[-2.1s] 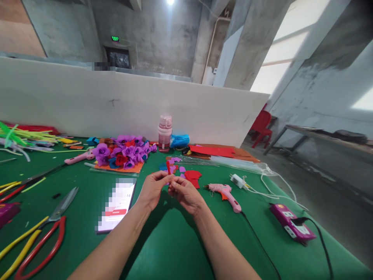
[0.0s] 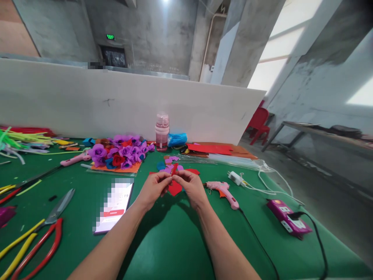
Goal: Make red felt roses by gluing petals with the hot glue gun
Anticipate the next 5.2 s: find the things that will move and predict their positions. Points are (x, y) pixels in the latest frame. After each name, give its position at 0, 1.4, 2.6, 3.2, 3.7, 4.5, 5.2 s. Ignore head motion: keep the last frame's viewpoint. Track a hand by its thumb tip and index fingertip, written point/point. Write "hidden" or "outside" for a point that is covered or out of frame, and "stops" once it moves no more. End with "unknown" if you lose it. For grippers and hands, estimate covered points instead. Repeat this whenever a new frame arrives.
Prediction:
red felt rose bud on wire stem: (174, 170) (177, 174) (163, 166) (173, 170) (172, 170) (167, 165) (168, 167)
left hand: (175, 177)/(174, 180) (174, 181)/(176, 183) (169, 175)/(167, 175) (176, 182)/(175, 182) (176, 181)/(173, 180) (171, 176)/(168, 176) (172, 177)/(169, 177)
right hand: (174, 176)/(174, 175) (176, 178)/(177, 172) (169, 181)/(166, 178) (175, 176)/(171, 179) (182, 174)/(179, 170) (180, 180)/(178, 181) (174, 189)/(178, 189)

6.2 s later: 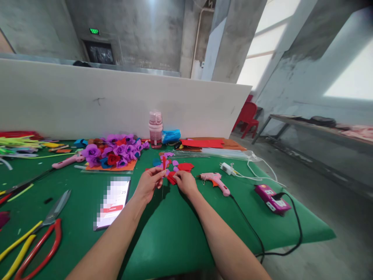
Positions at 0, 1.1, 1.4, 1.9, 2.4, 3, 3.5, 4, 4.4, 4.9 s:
red felt rose bud on wire stem: (164, 163) (164, 163) (164, 163) (164, 163) (164, 163) (164, 163) (164, 162) (163, 163) (150, 162) (156, 162)
right hand: (174, 176)/(174, 180) (175, 173)/(176, 178) (170, 183)/(173, 183) (175, 178)/(174, 180) (170, 180)/(172, 181) (170, 180)/(170, 183) (175, 174)/(173, 174) (177, 171)/(177, 169) (171, 173)/(171, 171) (169, 173)/(171, 172)

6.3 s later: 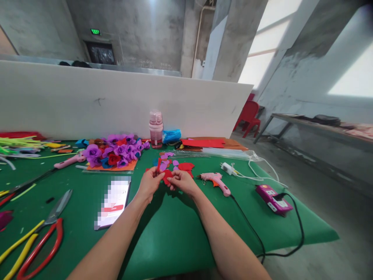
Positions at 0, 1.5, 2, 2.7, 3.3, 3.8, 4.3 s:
red felt rose bud on wire stem: (159, 165) (165, 180) (165, 182) (167, 187) stops
flat red felt petal: (167, 177) (171, 194) (170, 196) (173, 199) stops
pink hot glue gun: (216, 180) (215, 180) (221, 176) (207, 195) (196, 201) (190, 201) (190, 199)
left hand: (168, 173)/(163, 174) (170, 189)/(167, 186) (170, 191)/(169, 187) (173, 193)/(169, 191) (170, 196)/(169, 196) stops
right hand: (166, 179)/(170, 179) (222, 190)/(223, 188) (223, 189)/(225, 183) (207, 198)/(202, 202) (196, 205)/(192, 213) (190, 207)/(191, 216) (191, 205)/(191, 213)

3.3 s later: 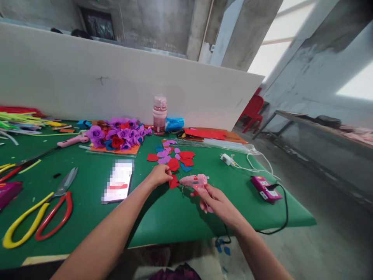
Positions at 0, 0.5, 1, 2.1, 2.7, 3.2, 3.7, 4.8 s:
pink hot glue gun: (197, 184) (191, 183) (191, 182) (189, 181) (188, 181) (190, 180) stops

